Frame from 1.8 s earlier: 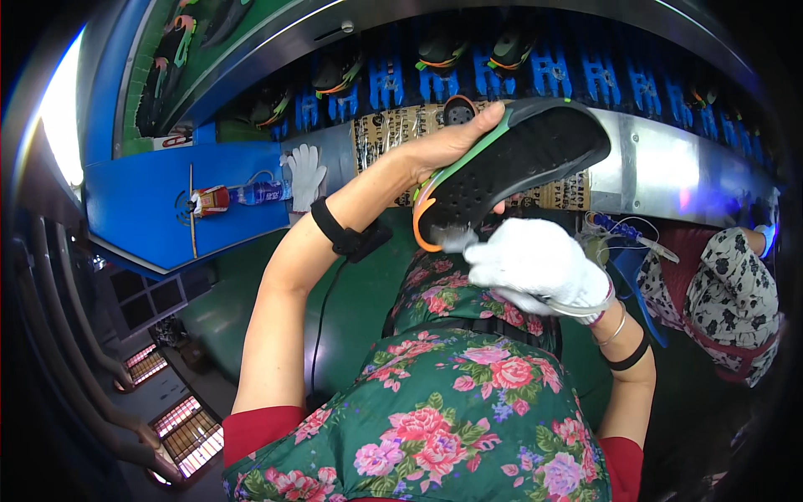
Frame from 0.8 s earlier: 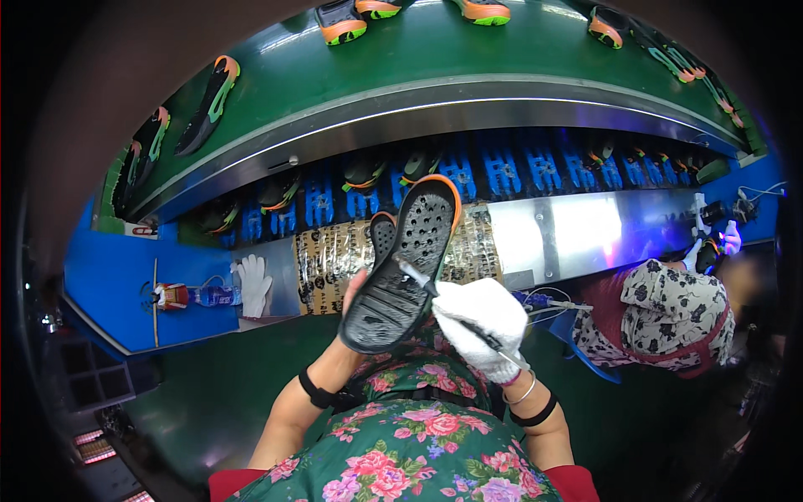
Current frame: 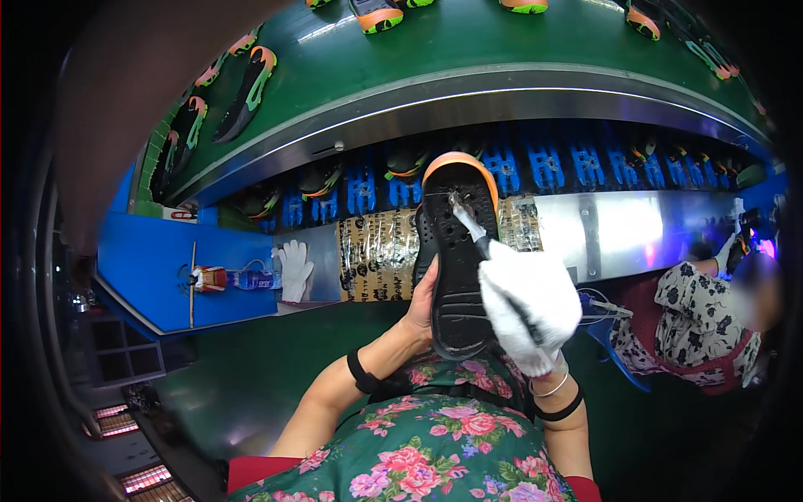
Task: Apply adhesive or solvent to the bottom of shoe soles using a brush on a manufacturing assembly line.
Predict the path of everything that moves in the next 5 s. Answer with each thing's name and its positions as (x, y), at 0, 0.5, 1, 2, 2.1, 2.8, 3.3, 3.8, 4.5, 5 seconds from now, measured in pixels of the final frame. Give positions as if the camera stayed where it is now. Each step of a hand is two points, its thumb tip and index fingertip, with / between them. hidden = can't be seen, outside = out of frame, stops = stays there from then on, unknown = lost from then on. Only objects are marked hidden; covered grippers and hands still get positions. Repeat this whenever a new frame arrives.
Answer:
glue brush with feed tube: (484, 246) (459, 286) (461, 285) (449, 325) (456, 335) (457, 321) (508, 217) (476, 285) (507, 272) (517, 282)
black shoe sole with orange and green trim: (459, 254) (453, 234) (437, 223) (446, 228) (441, 234) (452, 238) (452, 265) (389, 254) (383, 268) (383, 268)
left hand: (435, 256)/(471, 246) (406, 231)/(489, 224) (393, 218)/(476, 205) (395, 217)/(468, 205) (397, 220)/(468, 208) (412, 217)/(465, 224) (423, 244)/(479, 260) (367, 254)/(389, 257) (337, 74)/(335, 67) (328, 81)/(332, 79)
right hand: (490, 292)/(486, 269) (470, 310)/(466, 298) (467, 320)/(461, 306) (463, 347)/(456, 339) (464, 348)/(460, 340) (463, 334)/(462, 324) (510, 236)/(504, 227) (466, 288)/(464, 276) (505, 278)/(508, 267) (516, 284)/(519, 271)

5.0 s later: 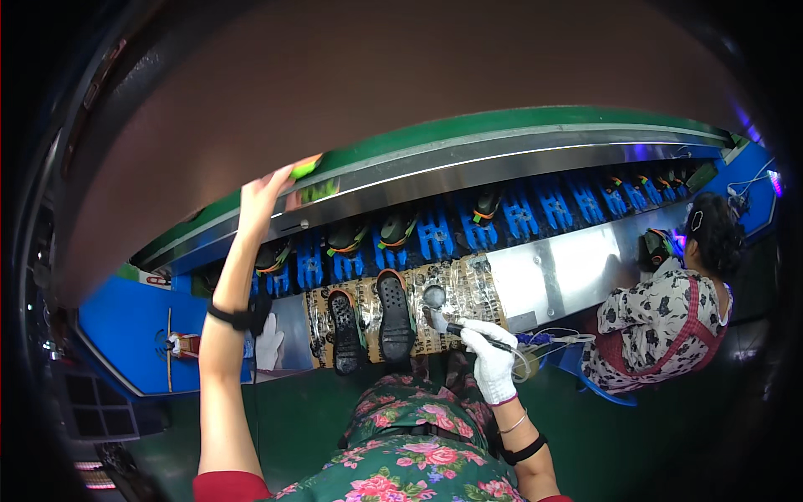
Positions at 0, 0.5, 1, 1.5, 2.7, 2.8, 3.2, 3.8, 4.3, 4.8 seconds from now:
glue brush with feed tube: (467, 333) (440, 328) (433, 310) (415, 305) (379, 347) (385, 355) (396, 348) (407, 357) (406, 361) (414, 356)
black shoe sole with orange and green trim: (302, 167) (349, 292) (408, 325) (410, 329) (372, 310) (367, 307) (356, 302) (338, 291) (330, 284) (331, 278)
left hand: (284, 162)/(287, 159) (339, 300)/(363, 296) (357, 303)/(422, 292) (354, 317)/(418, 303) (325, 308)/(409, 314) (320, 305)/(404, 313) (305, 302)/(388, 302) (294, 298)/(370, 281) (305, 287)/(365, 283) (315, 284)/(369, 276)
right hand: (466, 335)/(467, 323) (443, 339)/(442, 323) (435, 330)/(433, 313) (424, 328)/(419, 315) (394, 373)/(374, 358) (396, 375)/(386, 359) (408, 373)/(398, 365) (413, 376)/(409, 363) (415, 380)/(411, 368) (424, 377)/(418, 365)

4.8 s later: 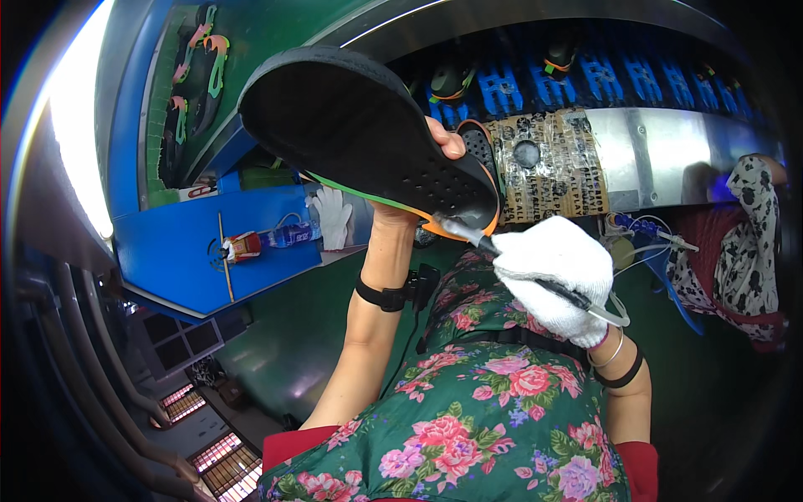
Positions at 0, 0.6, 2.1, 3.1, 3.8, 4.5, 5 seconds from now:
glue brush with feed tube: (494, 248) (511, 240) (516, 264) (547, 206) (544, 216) (518, 190) (528, 196)
black shoe sole with orange and green trim: (374, 143) (392, 137) (477, 149) (493, 184) (500, 183) (505, 178) (476, 163)
left hand: (352, 154)/(430, 134) (332, 175)/(439, 127) (373, 130)/(504, 122) (470, 164)/(505, 170) (454, 198)/(507, 180) (468, 184)/(518, 176) (433, 165)/(514, 137)
right hand: (506, 279)/(500, 265) (519, 265)/(520, 257) (525, 285)/(525, 278) (552, 216)/(552, 201) (549, 245)/(547, 226) (527, 234)/(522, 217) (528, 238)/(527, 225)

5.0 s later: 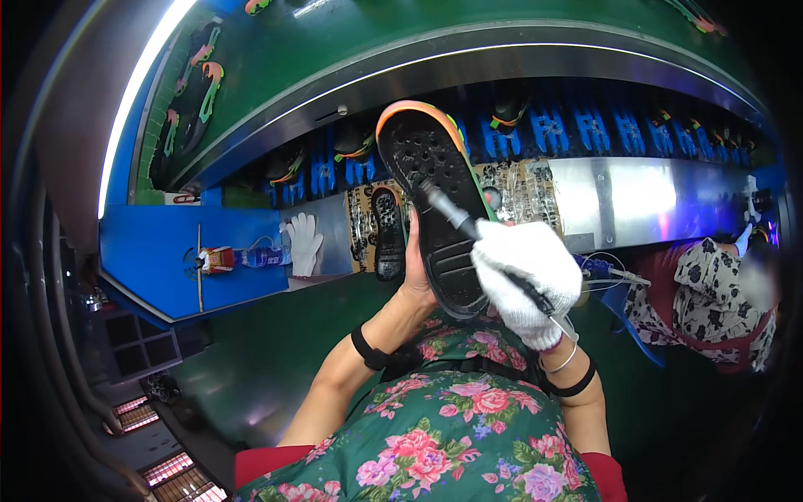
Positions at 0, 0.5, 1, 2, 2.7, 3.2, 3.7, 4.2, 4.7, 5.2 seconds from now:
glue brush with feed tube: (477, 233) (437, 281) (472, 268) (460, 292) (483, 256) (465, 301) (495, 261) (512, 243) (521, 241) (508, 224)
black shoe sole with orange and green trim: (439, 207) (417, 187) (403, 191) (473, 193) (459, 208) (430, 225) (411, 214) (414, 223) stops
left hand: (402, 206)/(474, 186) (376, 192)/(463, 172) (369, 190)/(452, 169) (404, 182)/(471, 192) (409, 190)/(468, 194) (399, 216)/(450, 218) (380, 224)/(419, 216) (372, 243)/(397, 259) (319, 3)/(330, 15) (295, 126)/(289, 108)
right hand: (476, 269)/(474, 256) (456, 302)/(446, 292) (470, 300)/(470, 287) (474, 327)/(460, 317) (489, 270)/(485, 259) (463, 306)/(458, 289) (489, 266)/(489, 254) (512, 246)/(513, 231) (526, 242)/(526, 226) (520, 227)/(515, 207)

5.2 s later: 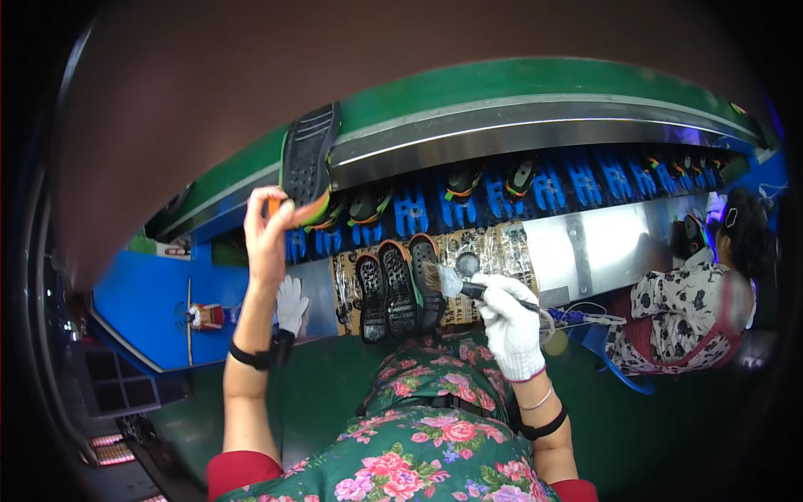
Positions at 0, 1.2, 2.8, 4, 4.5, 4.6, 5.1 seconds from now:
glue brush with feed tube: (481, 292) (439, 263) (428, 320) (443, 356) (449, 355) stops
black shoe sole with orange and green trim: (306, 163) (442, 294) (401, 296) (369, 275) (370, 273) (370, 274) (378, 263)
left hand: (289, 200)/(284, 182) (377, 281)/(452, 263) (334, 289)/(435, 288) (300, 291)/(401, 262) (327, 283)/(409, 270) (334, 286)/(414, 272) (338, 271)/(422, 267)
right hand: (492, 295)/(486, 277) (448, 296)/(444, 280) (440, 356)/(424, 340) (451, 376)/(447, 364) (458, 376)/(454, 365) (459, 378)/(454, 368) (464, 381)/(458, 373)

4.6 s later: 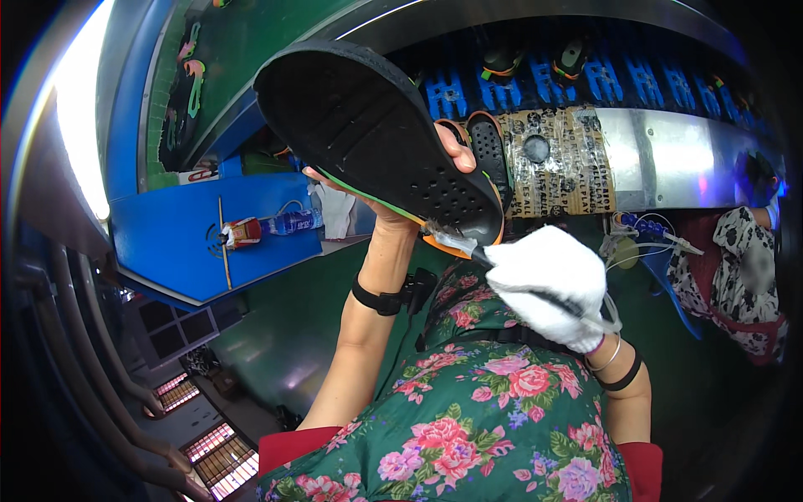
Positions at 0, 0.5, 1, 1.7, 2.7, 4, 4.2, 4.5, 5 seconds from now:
glue brush with feed tube: (487, 260) (493, 260) (483, 260) (504, 244) (487, 275) (515, 217) (518, 217) (508, 159) (484, 161)
black shoe sole with orange and green trim: (380, 146) (389, 131) (406, 122) (396, 124) (464, 137) (473, 191) (470, 181) (482, 180) (483, 171)
left hand: (334, 165)/(439, 141) (336, 146)/(451, 136) (308, 158)/(447, 102) (309, 152)/(442, 116) (349, 114)/(496, 111) (419, 186)/(469, 177) (418, 199)/(474, 178) (437, 174)/(507, 162) (444, 177)/(507, 165)
right hand: (501, 285)/(495, 272) (509, 290)/(500, 279) (498, 311)/(480, 293) (513, 279)/(508, 262) (505, 300)/(490, 285) (519, 239)/(510, 225) (522, 245)/(517, 222) (528, 206)/(507, 178) (503, 224)/(477, 191)

